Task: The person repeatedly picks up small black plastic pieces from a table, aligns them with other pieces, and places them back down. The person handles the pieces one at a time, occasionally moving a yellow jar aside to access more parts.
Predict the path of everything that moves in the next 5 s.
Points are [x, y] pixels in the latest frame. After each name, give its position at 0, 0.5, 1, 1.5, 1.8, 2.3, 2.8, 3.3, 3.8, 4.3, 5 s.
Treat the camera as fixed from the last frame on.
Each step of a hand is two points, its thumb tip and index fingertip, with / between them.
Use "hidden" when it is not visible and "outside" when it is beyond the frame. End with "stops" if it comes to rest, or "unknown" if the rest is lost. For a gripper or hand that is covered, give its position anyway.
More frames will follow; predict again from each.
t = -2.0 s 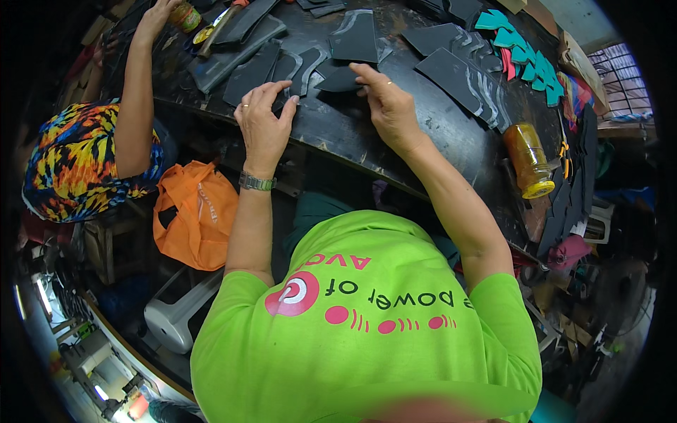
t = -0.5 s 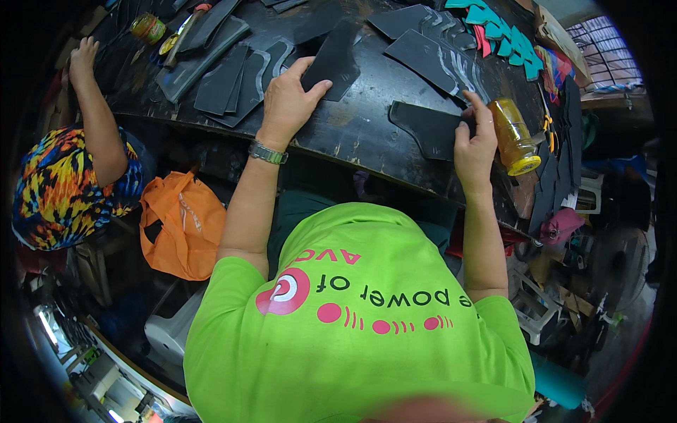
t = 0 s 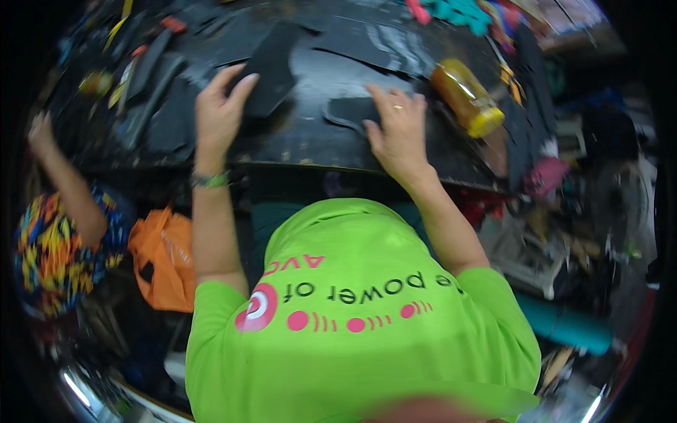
black curved-edge panel: [358, 114] [388, 105] stops
black curved-edge panel: [270, 72] [296, 126] [279, 115] [254, 133] [256, 130] [264, 124] stops
black notched strip: [523, 146] [515, 149] [506, 150] [556, 147] [379, 168] [345, 139] [341, 135] [341, 135] [340, 137] [336, 142] [326, 137]
left hand: [255, 81]/[251, 70] [276, 129]/[277, 110] [288, 131]/[283, 101] [329, 127]/[327, 97] [305, 141]/[311, 115] [299, 153]/[319, 132] [291, 154]/[318, 139] [289, 153]/[318, 138] [292, 151]/[315, 140] [297, 158]/[310, 141] [293, 156]/[303, 137]
right hand: [371, 123]/[370, 83] [517, 133]/[542, 127] [507, 140]/[540, 131] [568, 144]/[597, 142] [411, 134]/[412, 86] [340, 117]/[331, 84] [339, 113]/[331, 98] [337, 111]/[328, 97] [334, 117]/[324, 108] [330, 124]/[324, 109] [315, 130]/[310, 83]

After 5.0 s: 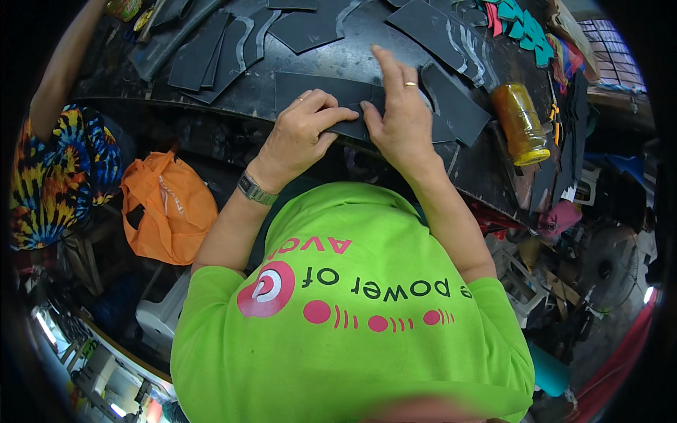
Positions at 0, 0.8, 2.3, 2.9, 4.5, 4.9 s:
black curved-edge panel: [457, 106] [457, 106] [471, 111] [426, 113] [434, 112] [436, 111]
black curved-edge panel: [312, 89] [320, 90] [316, 91] [277, 119] [256, 129] [255, 129]
black notched strip: [370, 118] [350, 121] [390, 116] [375, 150] [357, 141] [359, 140]
left hand: [331, 129]/[350, 112] [309, 130]/[315, 109] [342, 156]/[339, 111] [362, 131]/[361, 116] [353, 116]/[347, 103] [356, 115]/[350, 103]
right hand: [362, 108]/[375, 57] [357, 133]/[344, 114] [413, 112]/[428, 77] [420, 126]/[423, 85] [395, 132]/[392, 88] [397, 132]/[393, 89]

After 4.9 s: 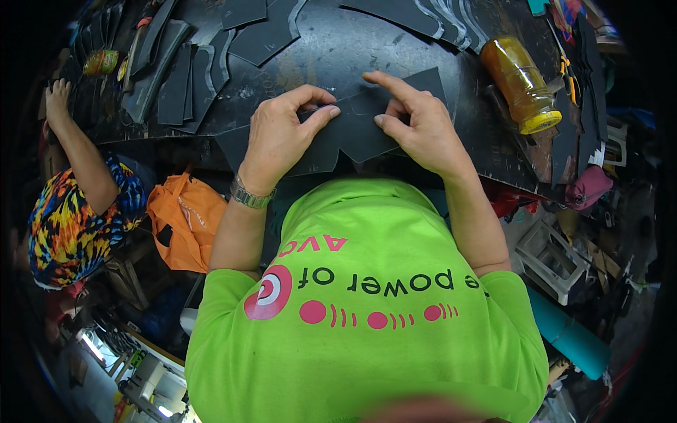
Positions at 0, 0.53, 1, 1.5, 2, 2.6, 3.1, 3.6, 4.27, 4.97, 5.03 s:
black curved-edge panel: [410, 89] [412, 89] [414, 90] [409, 57] [394, 56] [388, 55] [387, 57] [387, 59] [432, 76] [426, 81] [426, 81]
black curved-edge panel: [238, 147] [234, 144] [233, 142] [300, 162] [311, 168] [322, 166] [321, 169] [319, 168] [313, 119] [268, 103] [267, 104]
black notched strip: [343, 135] [341, 136] [340, 133] [373, 131] [375, 131] [371, 129] [372, 132] [370, 132] [365, 104] [358, 101] [358, 101]
left hand: [334, 110]/[328, 99] [335, 108]/[325, 101] [344, 102]/[331, 86] [360, 122]/[396, 93] [368, 121]/[390, 86] [363, 117]/[378, 69] [361, 120]/[376, 74] [360, 123]/[373, 76] [395, 90]/[434, 48] [343, 121]/[345, 79] [339, 120]/[339, 79]
right hand: [382, 119]/[366, 74] [380, 118]/[364, 77] [375, 128]/[361, 77] [403, 130]/[415, 54] [401, 120]/[425, 52] [396, 114]/[446, 63] [394, 117]/[443, 64] [393, 116]/[436, 65] [434, 118]/[446, 132] [358, 156]/[376, 90] [365, 156]/[383, 92]

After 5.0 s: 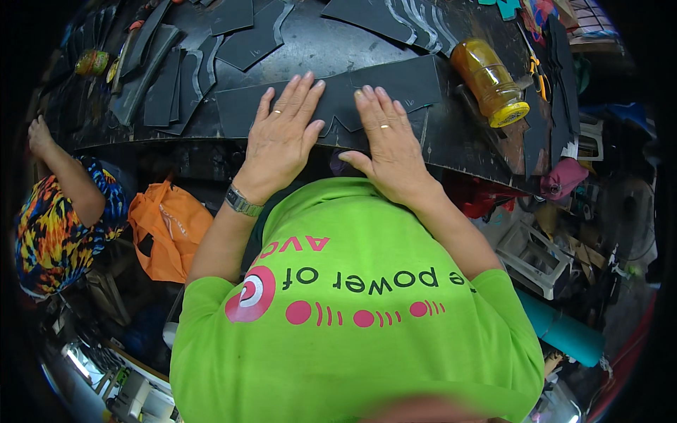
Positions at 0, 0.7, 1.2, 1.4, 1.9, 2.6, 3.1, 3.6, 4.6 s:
black curved-edge panel: [400, 84] [414, 90] [423, 77] [438, 93] [585, 37] [564, 45] [564, 45] hidden hidden
black curved-edge panel: [249, 109] [263, 89] [251, 108] [276, 108] [573, 120] [577, 111] [577, 111] hidden hidden
black notched strip: [335, 107] [333, 94] [336, 97] [332, 104] [572, 75] [573, 80] [573, 80] hidden hidden
black curved-edge panel: [252, 42] [252, 42] [252, 42] [252, 42] [252, 42] [252, 42] [252, 42] [241, 40] [281, 101]
black curved-edge panel: [232, 15] [232, 15] [232, 15] [232, 15] [232, 15] [232, 15] [232, 15] [232, 15] outside
left hand: [318, 123]/[318, 84] [327, 119]/[320, 72] [329, 98]/[320, 86] [317, 101]/[311, 95] [297, 106]/[306, 87] [305, 108]/[312, 98] [306, 103]/[306, 94] [214, 52]/[213, 39] [243, 4]/outside
right hand: [343, 157]/[359, 95] [323, 126]/[340, 69] [351, 113]/[359, 55] [361, 111]/[346, 64] [589, 75]/[606, 63] [575, 72]/[588, 65] [348, 84]/[339, 41] [252, 61]/[239, 40] [299, 114]/[300, 64]

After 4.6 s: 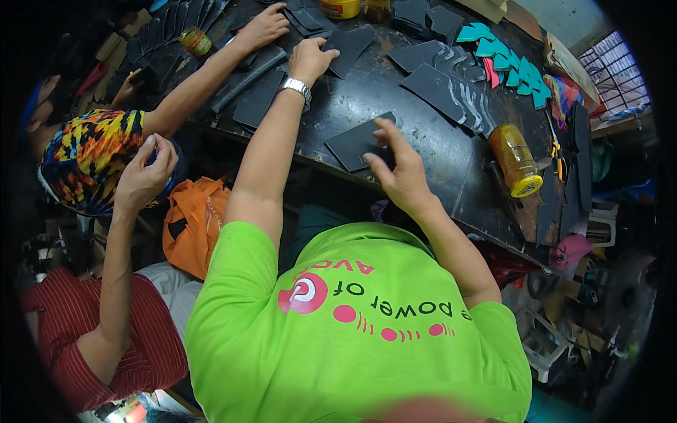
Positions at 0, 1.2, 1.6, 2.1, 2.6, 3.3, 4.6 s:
black curved-edge panel: [360, 143] [446, 168] [461, 170] stops
black curved-edge panel: [350, 49] [380, 146] [377, 146] [375, 141] [356, 136] stops
black notched strip: [549, 206] [549, 206] [549, 195] [587, 215] [412, 175] [410, 176] [399, 177]
left hand: [338, 54]/[323, 42] [373, 169]/[390, 140] [365, 169]/[385, 143] [371, 161]/[383, 147] [381, 173]/[395, 148] [368, 170]/[391, 158] [364, 173]/[379, 165]
right hand: [368, 158]/[381, 118] [470, 180]/[476, 147] [542, 203]/[565, 198] [595, 211]/[619, 209] [426, 161]/[425, 129] [419, 154]/[415, 144] [403, 162]/[411, 149]

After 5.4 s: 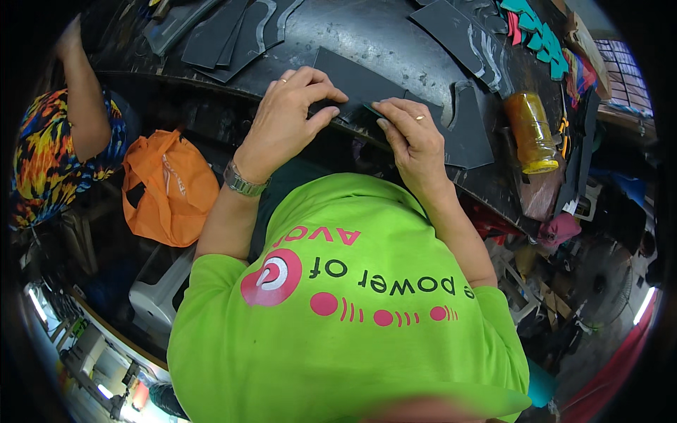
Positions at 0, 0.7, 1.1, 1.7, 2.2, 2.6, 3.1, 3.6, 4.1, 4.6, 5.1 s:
black curved-edge panel: [469, 129] [469, 129] [469, 129] [469, 129] [469, 129] [469, 129] [469, 111] [433, 113] [455, 119] stops
black curved-edge panel: [354, 79] [355, 80] [354, 79] [356, 80] [351, 81] [349, 78] [333, 77] [283, 107] [290, 89] [295, 69] [294, 70]
black notched strip: [370, 116] [370, 118] [368, 118] [369, 118] [408, 119] [396, 122] [410, 120] [377, 145] [396, 119] [384, 111] [382, 112]
left hand: [330, 112]/[336, 97] [332, 113]/[339, 99] [333, 112]/[340, 99] [333, 111]/[340, 99] [341, 149]/[354, 117] [359, 133]/[371, 101] [399, 119]/[407, 79] [372, 118]/[372, 107] [393, 96]/[391, 85] [394, 93]/[399, 80] [389, 94]/[393, 85]
right hand: [382, 121]/[380, 105] [375, 129]/[371, 112] [377, 133]/[370, 114] [376, 133]/[368, 111] [364, 141]/[366, 107] [382, 136]/[389, 96] [456, 121]/[482, 93] [438, 117]/[432, 80] [432, 130]/[445, 90] [423, 119]/[435, 86] [422, 119]/[434, 87]

